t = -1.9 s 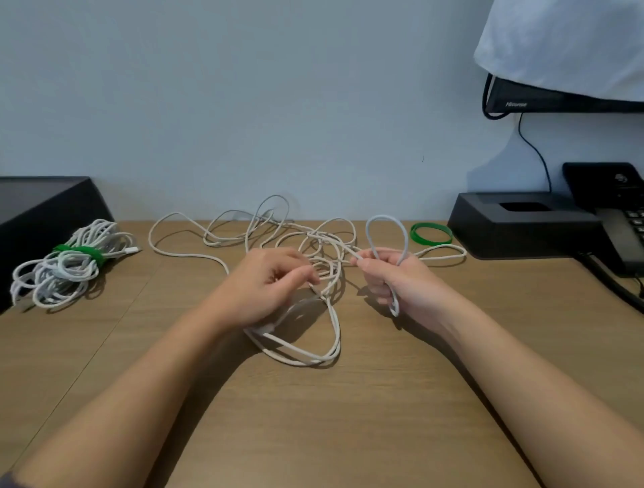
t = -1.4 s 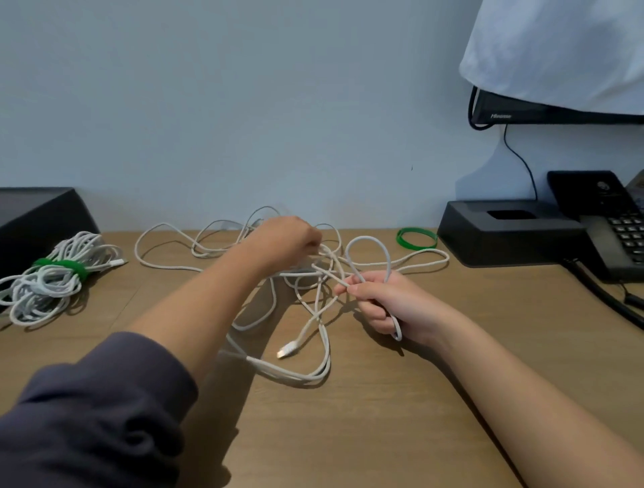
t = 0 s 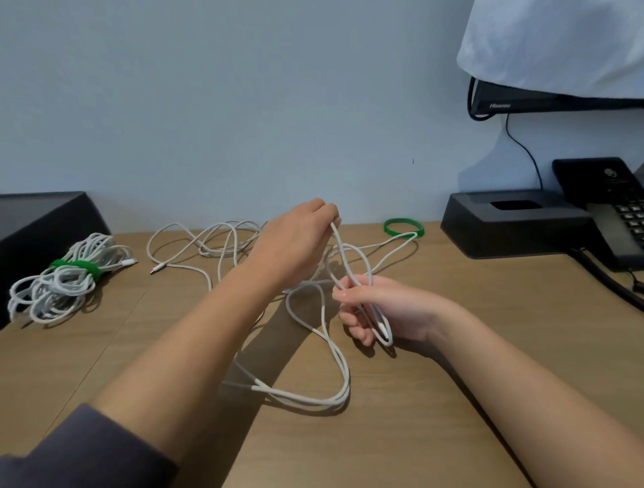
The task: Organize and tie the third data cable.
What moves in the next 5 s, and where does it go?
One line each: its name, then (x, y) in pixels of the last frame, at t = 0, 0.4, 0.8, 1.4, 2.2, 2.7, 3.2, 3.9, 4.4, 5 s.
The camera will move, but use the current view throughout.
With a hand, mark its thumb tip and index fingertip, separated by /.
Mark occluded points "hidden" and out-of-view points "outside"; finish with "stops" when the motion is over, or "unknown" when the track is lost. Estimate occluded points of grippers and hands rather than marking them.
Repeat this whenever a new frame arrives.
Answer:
long white data cable: (337, 267) (324, 285) (308, 261) (344, 279) (361, 287) (336, 308) (328, 284) (337, 282) (346, 269) (347, 270)
left hand: (333, 218)/(331, 223) (329, 239)/(331, 229) (281, 285)/(302, 271) (338, 242)/(337, 254) (347, 298)/(343, 298) (302, 295)/(290, 287) (308, 262)/(295, 252) (303, 257)/(310, 245) (293, 264)/(292, 272) (330, 306)/(318, 282)
right hand: (330, 298)/(338, 302) (358, 246)/(358, 274) (372, 241)/(361, 261) (382, 231)/(374, 254) (378, 232)/(371, 252) (354, 279)/(353, 290) (315, 299)/(319, 311) (327, 294)/(327, 313) (382, 237)/(368, 247) (355, 248)/(350, 255)

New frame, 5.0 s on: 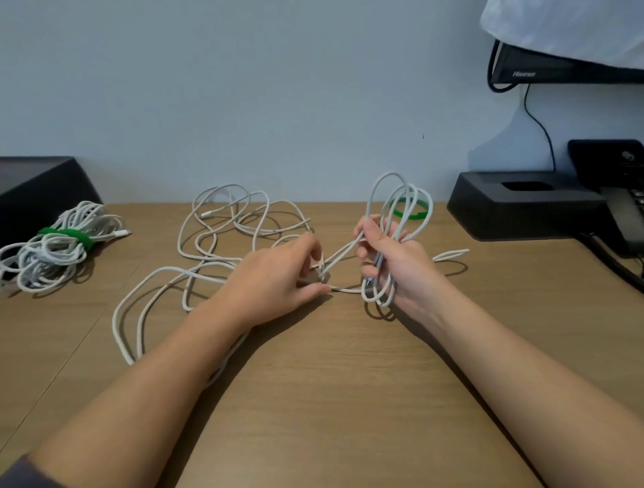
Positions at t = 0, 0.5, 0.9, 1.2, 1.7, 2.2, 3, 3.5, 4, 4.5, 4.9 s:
long white data cable: (352, 247) (344, 273) (333, 263) (348, 258) (358, 237) (388, 234) (380, 252) (389, 265) (392, 262) (351, 259) (382, 270)
left hand: (333, 283)/(321, 258) (308, 263)/(290, 251) (293, 244)/(280, 248) (305, 237)/(296, 236) (318, 239)/(302, 252) (315, 242)/(308, 249) (329, 263)/(322, 272) (362, 299)/(338, 304) (306, 266)/(291, 267) (305, 244)/(305, 243) (289, 245)/(285, 254)
right hand: (362, 224)/(356, 231) (378, 213)/(373, 224) (370, 218)/(370, 239) (358, 232)/(344, 231) (345, 242)/(346, 256) (359, 238)/(355, 242) (386, 211)/(377, 213) (410, 198)/(398, 225) (364, 240)/(381, 264) (321, 263)/(300, 284) (379, 216)/(367, 224)

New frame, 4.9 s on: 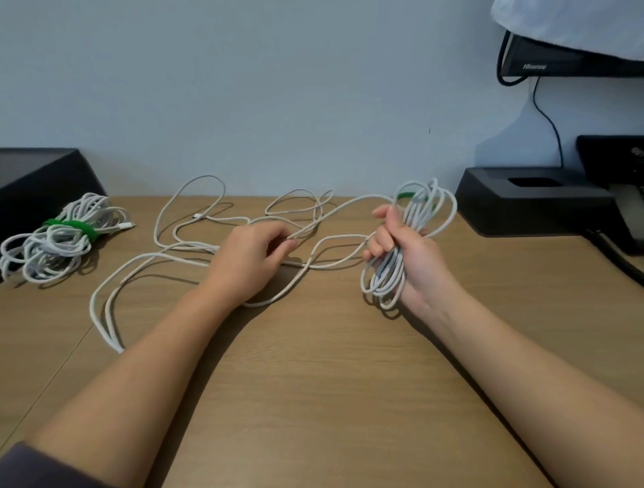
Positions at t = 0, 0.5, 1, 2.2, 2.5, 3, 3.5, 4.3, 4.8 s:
long white data cable: (387, 264) (389, 265) (383, 264) (379, 273) (355, 258) (386, 269) (394, 256) (395, 251) (405, 246)
left hand: (294, 239)/(290, 247) (320, 245)/(313, 253) (309, 264)/(325, 249) (303, 231)/(309, 226) (308, 232)/(316, 217) (291, 229)/(286, 232) (302, 227)/(276, 224) (312, 250)/(300, 261) (263, 241)/(270, 236)
right hand: (385, 209)/(373, 218) (371, 219)/(359, 239) (377, 214)/(372, 224) (349, 257)/(353, 270) (321, 271)/(327, 288) (374, 216)/(367, 217) (400, 203)/(396, 205) (392, 208)/(375, 205) (416, 201)/(398, 195)

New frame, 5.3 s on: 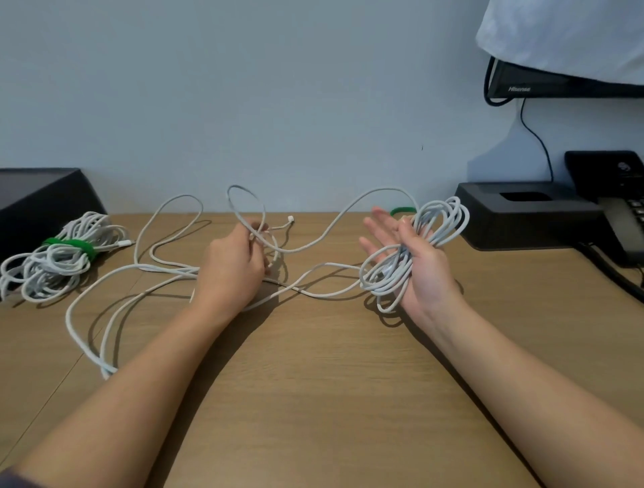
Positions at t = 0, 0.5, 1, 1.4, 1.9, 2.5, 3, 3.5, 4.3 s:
long white data cable: (395, 264) (391, 266) (385, 269) (369, 255) (362, 271) (355, 264) (379, 261) (356, 276) (387, 272)
left hand: (256, 236)/(267, 223) (272, 263)/(300, 242) (320, 271)/(299, 281) (310, 232)/(316, 222) (341, 238)/(360, 216) (343, 225)/(359, 214) (317, 282)/(299, 288) (318, 250)/(304, 251) (322, 272)/(320, 281)
right hand: (399, 222)/(379, 214) (388, 225)/(375, 214) (378, 227)/(368, 217) (333, 251)/(345, 268) (321, 281)/(331, 293) (329, 279)/(323, 279) (344, 244)/(368, 266) (325, 292)/(335, 303) (370, 225)/(359, 238)

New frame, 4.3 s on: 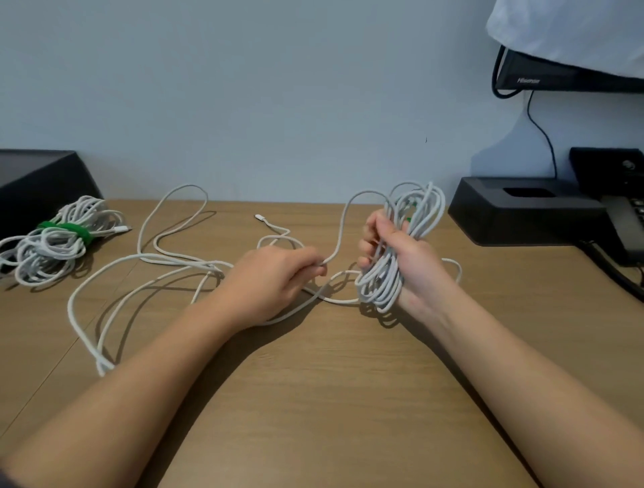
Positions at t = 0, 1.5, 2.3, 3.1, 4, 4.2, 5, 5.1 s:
long white data cable: (387, 264) (395, 265) (363, 285) (389, 268) (391, 266) (378, 259) (388, 263) (382, 265)
left hand: (322, 262)/(320, 271) (289, 234)/(285, 234) (310, 249)/(296, 249) (172, 197)/(192, 186) (318, 244)/(319, 253) (313, 234)/(307, 238) (315, 242)/(304, 251) (324, 248)/(310, 257)
right hand: (372, 216)/(361, 228) (357, 256)/(359, 260) (325, 278)/(322, 284) (350, 263)/(357, 269) (353, 257)/(365, 256) (340, 275)/(342, 283) (373, 221)/(363, 222) (362, 229)/(353, 228)

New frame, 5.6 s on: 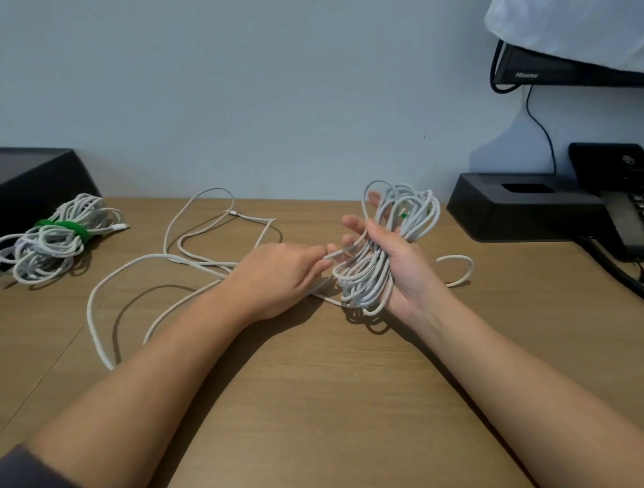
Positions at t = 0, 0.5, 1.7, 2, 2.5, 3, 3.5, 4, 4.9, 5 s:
long white data cable: (372, 260) (398, 259) (363, 274) (349, 233) (325, 235) (324, 240) (364, 230) (386, 236) (403, 250) (394, 256)
left hand: (332, 260)/(322, 264) (294, 244)/(262, 253) (302, 221)/(285, 241) (290, 205)/(297, 196) (322, 247)/(312, 234) (305, 236)/(307, 230) (307, 226)/(297, 201) (307, 240)/(313, 244) (312, 262)/(283, 269) (298, 253)/(276, 260)
right hand: (362, 221)/(354, 199) (358, 240)/(375, 252) (321, 258)/(316, 259) (341, 242)/(356, 255) (339, 235)/(347, 234) (305, 261)/(311, 256) (338, 238)/(349, 261) (350, 228)/(334, 230) (376, 212)/(396, 240) (356, 239)/(385, 259)

